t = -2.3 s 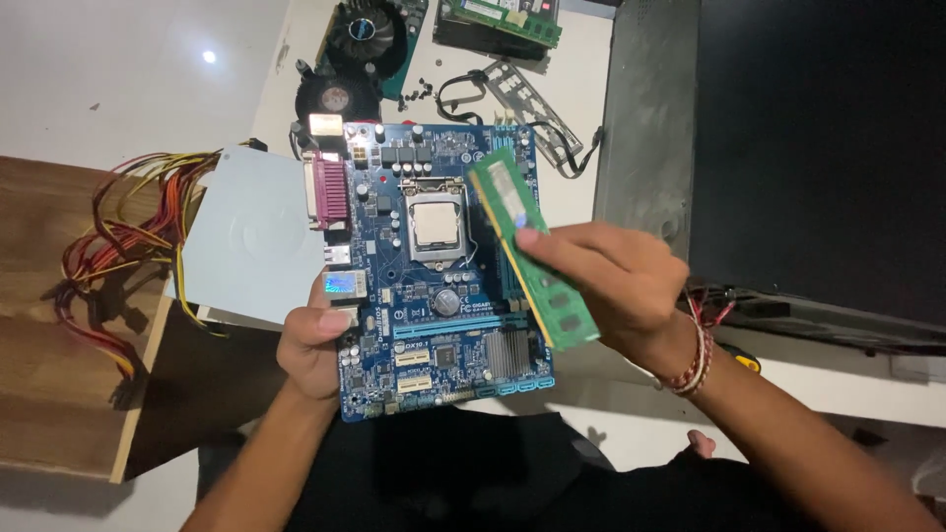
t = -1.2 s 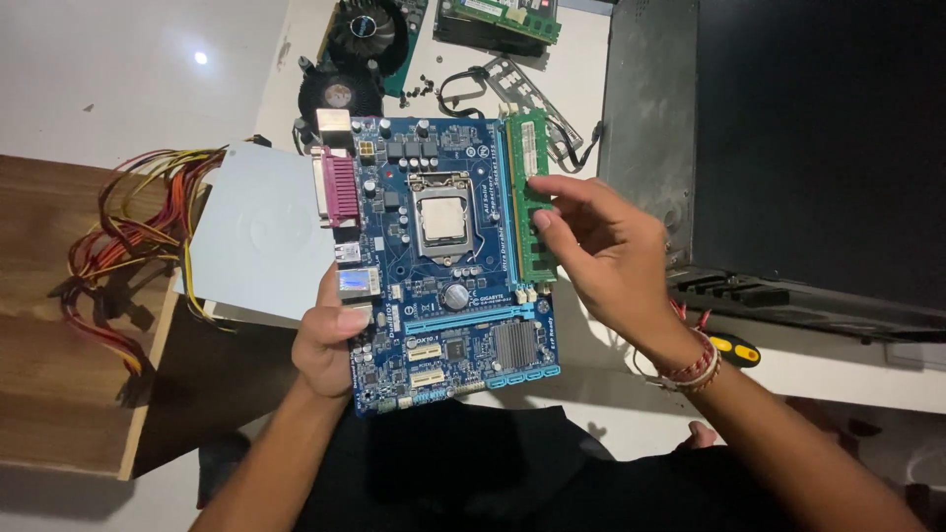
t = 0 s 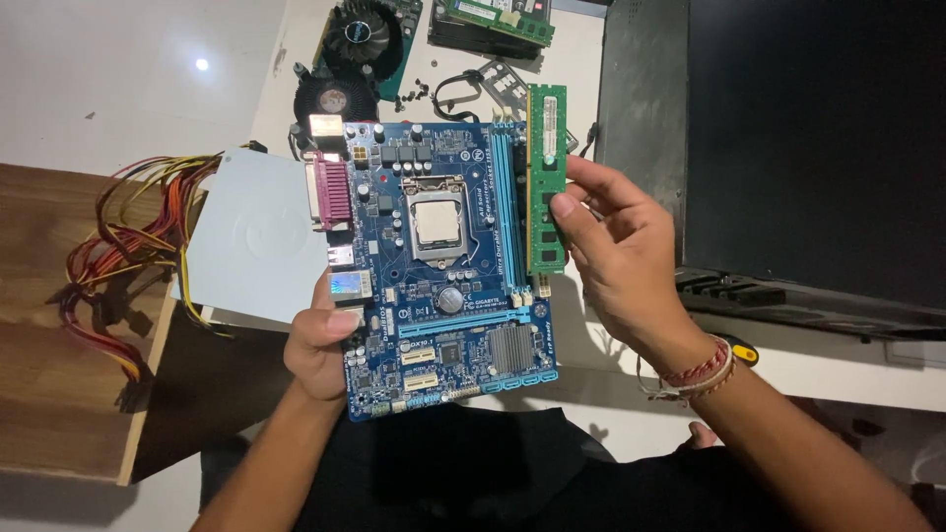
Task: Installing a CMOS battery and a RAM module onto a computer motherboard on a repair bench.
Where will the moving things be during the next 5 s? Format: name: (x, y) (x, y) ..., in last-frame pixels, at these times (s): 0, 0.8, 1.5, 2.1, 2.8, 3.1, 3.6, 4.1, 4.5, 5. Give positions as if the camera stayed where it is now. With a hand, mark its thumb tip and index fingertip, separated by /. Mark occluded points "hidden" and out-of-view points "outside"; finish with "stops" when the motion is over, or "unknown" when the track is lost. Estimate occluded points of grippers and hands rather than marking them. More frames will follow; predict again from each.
green RAM module: (547, 179) (539, 179) (558, 187) (556, 198) (554, 211) (551, 210) (541, 205) (535, 210) stops
left hand: (356, 318)/(377, 263) (362, 331)/(379, 254) (347, 331)/(385, 254) (351, 320)/(396, 244) (346, 320)/(366, 297) (345, 320)/(383, 258) (345, 320)/(369, 288) (342, 327)/(344, 336) (341, 328)/(345, 337) (344, 323)/(361, 311)
right hand: (556, 199)/(558, 160) (562, 195)/(558, 151) (555, 208)/(555, 179) (548, 228)/(633, 104) (541, 236)/(631, 125) (539, 238)/(561, 184) (546, 230)/(563, 177) (542, 229)/(553, 193) (542, 226)/(556, 193) (549, 218)/(559, 197)

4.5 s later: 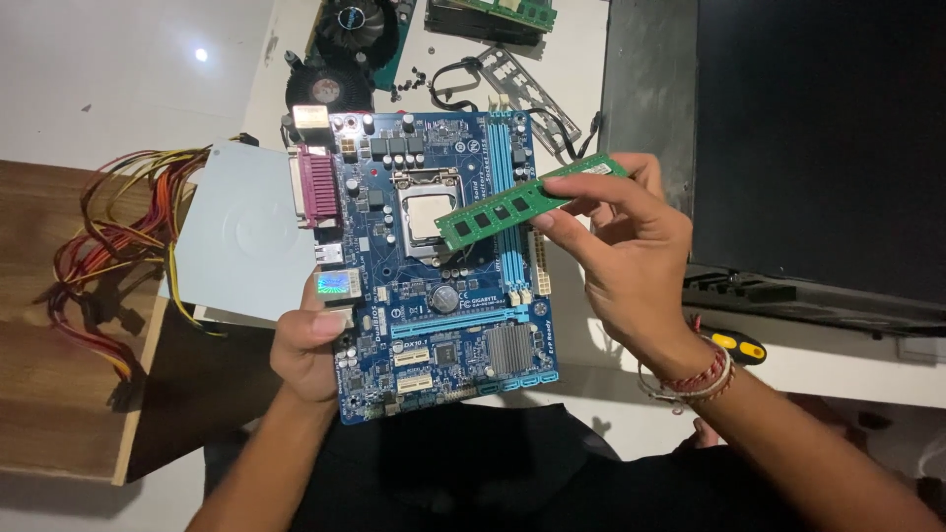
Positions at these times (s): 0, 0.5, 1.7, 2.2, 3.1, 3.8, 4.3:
green RAM module: (531, 202) (529, 206) (552, 184) (538, 166) (525, 199) stops
left hand: (333, 327)/(336, 337) (336, 321)/(352, 309) (335, 322)/(342, 323) (339, 333)/(381, 284) (339, 344)/(350, 334) (341, 330)/(378, 267) (343, 331)/(369, 278)
right hand: (539, 220)/(554, 185) (546, 212)/(557, 190) (566, 203)/(568, 196) (554, 187)/(555, 177) (530, 210)/(541, 208) (524, 213)/(537, 209) (519, 210)/(537, 209)

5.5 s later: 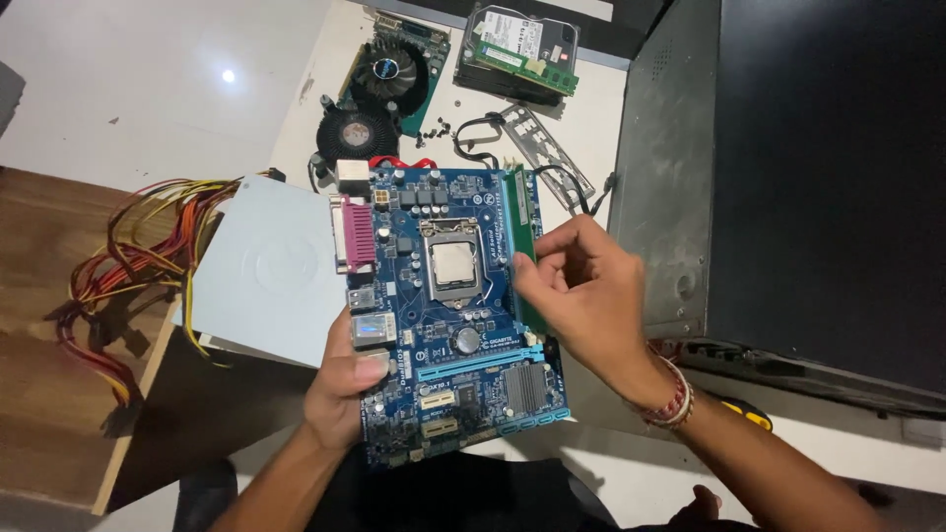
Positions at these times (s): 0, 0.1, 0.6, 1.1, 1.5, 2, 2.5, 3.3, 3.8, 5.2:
left hand: (380, 372)/(408, 289) (374, 368)/(406, 294) (389, 371)/(405, 292) (394, 379)/(385, 290) (395, 386)/(396, 294) (400, 393)/(407, 297) (401, 396)/(405, 298) (401, 398)/(399, 304) (400, 399)/(414, 305) (401, 400)/(404, 305)
right hand: (519, 258)/(537, 262) (516, 254)/(536, 256) (539, 279)/(514, 273) (537, 288)/(507, 258) (535, 292)/(507, 255) (534, 294)/(516, 265) (536, 295)/(519, 264) (530, 172)/(504, 177) (530, 174)/(512, 181) (529, 187)/(498, 179)

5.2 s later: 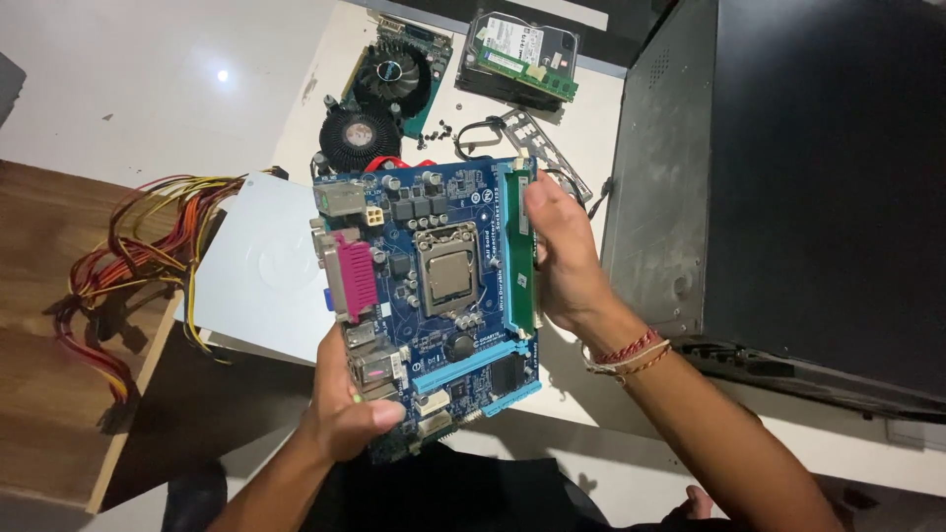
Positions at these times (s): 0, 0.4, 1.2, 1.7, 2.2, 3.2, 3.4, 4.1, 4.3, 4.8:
blue motherboard: (439, 309) (441, 310) (437, 308) (435, 306) (429, 299) (416, 300) (413, 302) (397, 299) (403, 302) (409, 303)
green RAM module: (519, 250) (524, 254) (522, 254) (518, 250) (506, 240) (491, 233) (489, 237) (472, 236) (478, 237) (483, 235)
left hand: (397, 402)/(401, 307) (402, 413)/(389, 358) (401, 411)/(399, 342) (381, 413)/(369, 319) (369, 404)/(360, 315) (343, 399)/(336, 315) (339, 402)/(324, 316) (317, 399)/(292, 331) (319, 395)/(296, 334) (336, 402)/(332, 327)
right hand: (527, 194)/(497, 183) (528, 196)/(507, 176) (533, 197)/(498, 193) (535, 214)/(493, 190) (515, 236)/(514, 190) (519, 287)/(490, 223) (515, 316)/(494, 229) (502, 312)/(524, 235) (503, 310)/(508, 226) (500, 310)/(522, 239)

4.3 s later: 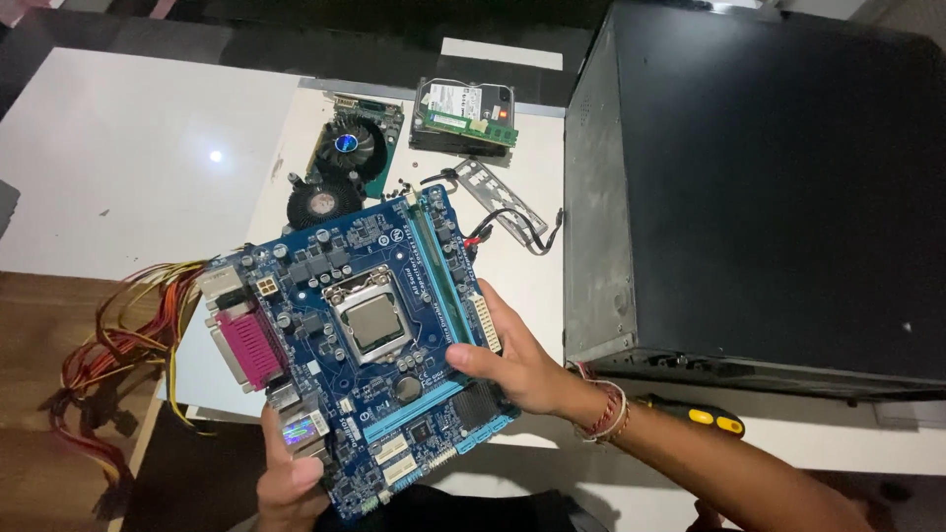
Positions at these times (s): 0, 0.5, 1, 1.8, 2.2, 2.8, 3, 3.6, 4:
left hand: (309, 457)/(282, 399) (314, 462)/(306, 388) (316, 465)/(307, 379) (319, 463)/(302, 388) (320, 469)/(280, 436) (318, 468)/(302, 388) (321, 466)/(283, 400) (316, 449)/(306, 385) (324, 460)/(303, 385)
right hand: (452, 349)/(458, 268) (455, 349)/(479, 278) (451, 347)/(438, 275) (455, 343)/(439, 274) (454, 344)/(437, 272) (459, 343)/(442, 267) (470, 346)/(434, 282) (471, 338)/(458, 269) (467, 342)/(459, 271)

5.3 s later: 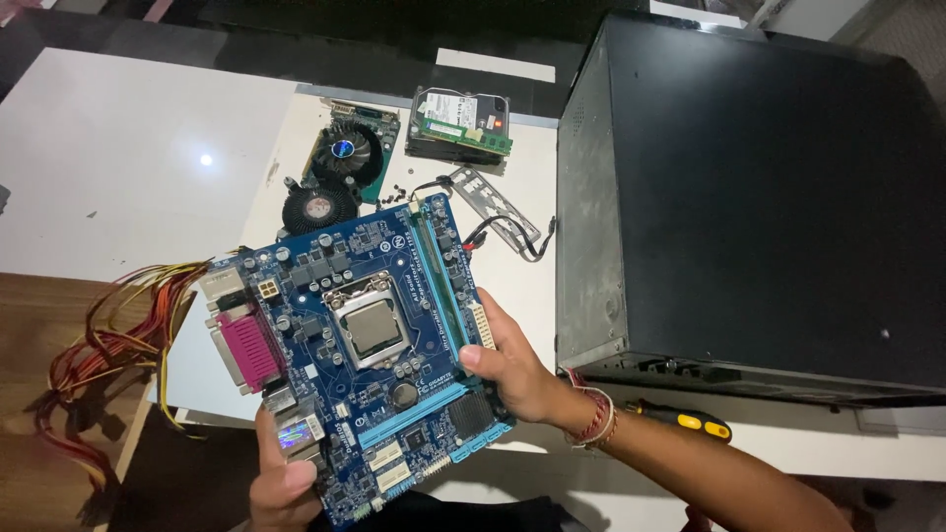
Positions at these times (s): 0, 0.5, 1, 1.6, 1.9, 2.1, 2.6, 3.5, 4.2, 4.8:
blue motherboard: (374, 361) (375, 361) (376, 359) (392, 370) (420, 381) (421, 383) (426, 384) (417, 386) (411, 379) (393, 364)
green RAM module: (439, 287) (440, 288) (441, 285) (463, 297) (496, 326) (499, 330) (501, 334) (495, 330) (487, 320) (462, 299)
left hand: (311, 463)/(297, 391) (314, 471)/(299, 397) (315, 466)/(308, 388) (338, 465)/(333, 408) (375, 489)/(380, 408) (370, 491)/(381, 396) (381, 487)/(386, 389) (361, 488)/(358, 388) (356, 478)/(366, 389) (327, 460)/(332, 374)
right hand: (466, 346)/(468, 278) (465, 347)/(449, 280) (466, 359)/(440, 293) (476, 305)/(466, 278) (506, 268)/(485, 258) (506, 274)/(493, 259) (530, 280)/(488, 259) (491, 292)/(524, 223) (496, 299)/(469, 259) (461, 335)/(447, 269)

